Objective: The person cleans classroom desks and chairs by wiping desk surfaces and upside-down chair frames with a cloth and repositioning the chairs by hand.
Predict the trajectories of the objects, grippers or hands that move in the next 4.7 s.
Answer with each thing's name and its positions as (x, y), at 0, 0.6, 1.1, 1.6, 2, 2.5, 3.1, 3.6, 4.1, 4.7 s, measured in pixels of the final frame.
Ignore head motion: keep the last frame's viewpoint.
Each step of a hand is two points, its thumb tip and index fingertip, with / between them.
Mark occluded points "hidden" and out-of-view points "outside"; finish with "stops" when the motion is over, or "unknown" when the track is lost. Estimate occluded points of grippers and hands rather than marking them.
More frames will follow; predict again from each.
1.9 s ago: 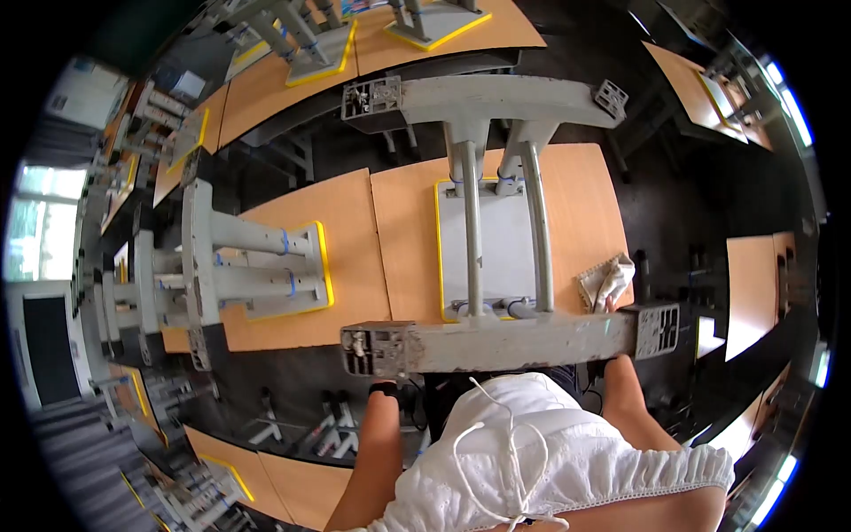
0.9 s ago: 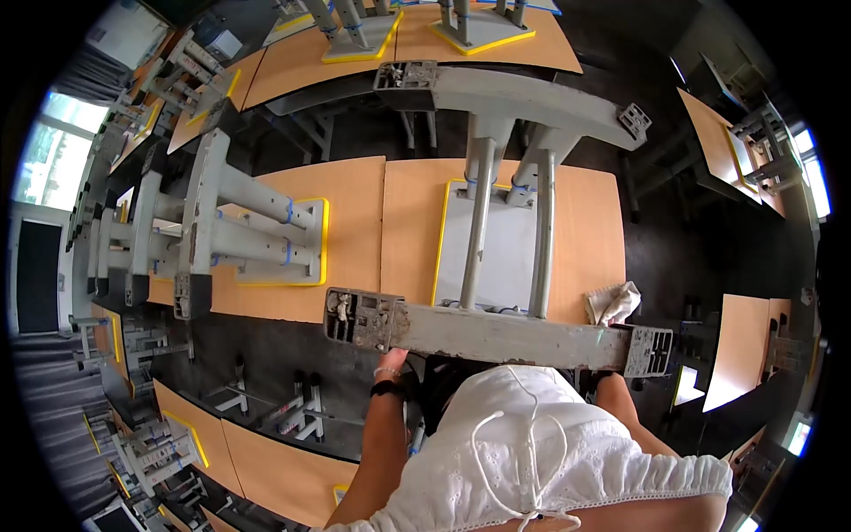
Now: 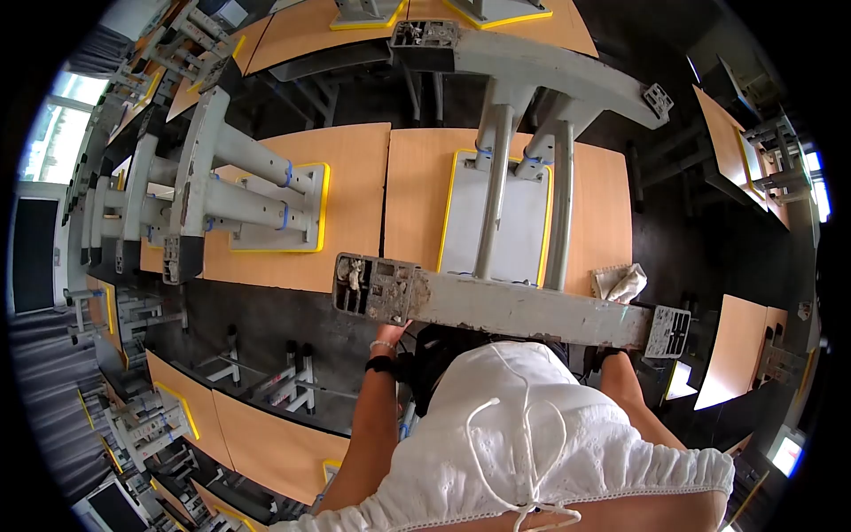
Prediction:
white cleaning cloth: (618, 283) (618, 283) (618, 283) (638, 245) (618, 279) (650, 259) (613, 272) (613, 201) (653, 142) (617, 195)
left hand: (393, 304)/(398, 297) (391, 288)/(402, 295) (391, 286)/(403, 304) (404, 302)/(407, 313) (454, 321)/(453, 323) (589, 303)/(593, 281) (568, 323)/(566, 295) (584, 255)/(573, 229) (625, 194)/(615, 170) (615, 242)/(593, 221)
right hand: (604, 337)/(603, 335) (606, 312)/(603, 313) (614, 299)/(609, 301) (604, 283)/(618, 274) (566, 308)/(575, 281) (590, 284)/(598, 252) (585, 319)/(573, 293) (595, 249)/(578, 224) (634, 194)/(621, 167) (605, 220)/(593, 219)

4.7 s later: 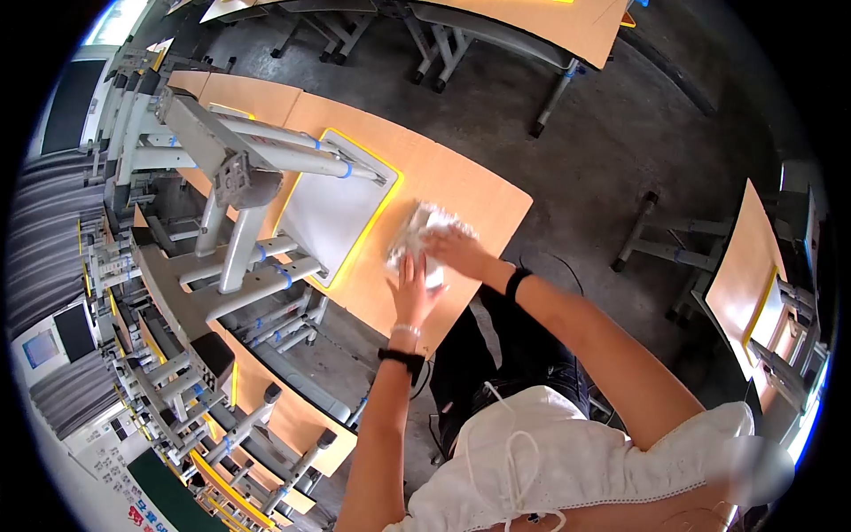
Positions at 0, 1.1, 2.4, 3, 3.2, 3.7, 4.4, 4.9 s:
white cleaning cloth: (425, 243) (406, 318) (281, 355) (226, 249) (252, 231) (227, 235) stops
gray metal stool with yellow-edged seat: (273, 213) (273, 213) (273, 213) (273, 213) (273, 213) (275, 210) (303, 233) (311, 228)
left hand: (445, 287)/(423, 254) (427, 349)/(414, 324) (279, 362)/(283, 357) (242, 274)/(235, 264) (271, 251)/(261, 228) (242, 271)/(220, 244) (264, 221)/(263, 192) (258, 212)/(260, 186)
right hand: (446, 260)/(430, 251) (429, 327)/(417, 319) (350, 354)/(349, 342) (399, 316)/(403, 304) (368, 266)/(374, 245) (343, 159)/(355, 140) (354, 273)/(377, 271) (361, 283)/(384, 287)

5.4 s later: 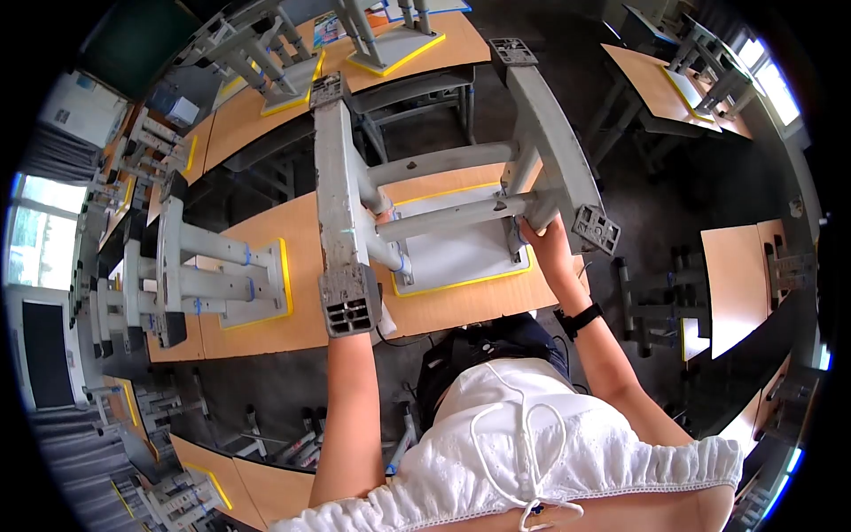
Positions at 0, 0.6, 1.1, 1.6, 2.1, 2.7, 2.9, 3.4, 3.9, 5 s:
white cleaning cloth: (386, 321) (354, 311) (352, 312) (350, 313) (347, 313) (345, 312) (353, 305) (348, 211) (322, 207) (441, 314)
left hand: (374, 263)/(359, 246) (367, 336)/(349, 318) (344, 316)/(339, 316) (337, 325)/(333, 326) (334, 320)/(328, 320) (364, 341)/(354, 307) (378, 339)/(372, 300) (380, 238)/(376, 210) (346, 218)/(337, 202) (420, 340)/(445, 332)
right hand: (525, 222)/(540, 209) (500, 321)/(509, 313) (381, 328)/(383, 320) (390, 337)/(369, 318) (386, 338)/(368, 317) (384, 345)/(364, 321) (380, 336)/(375, 318) (416, 333)/(418, 324) (448, 349)/(451, 335) (447, 337)/(441, 311)

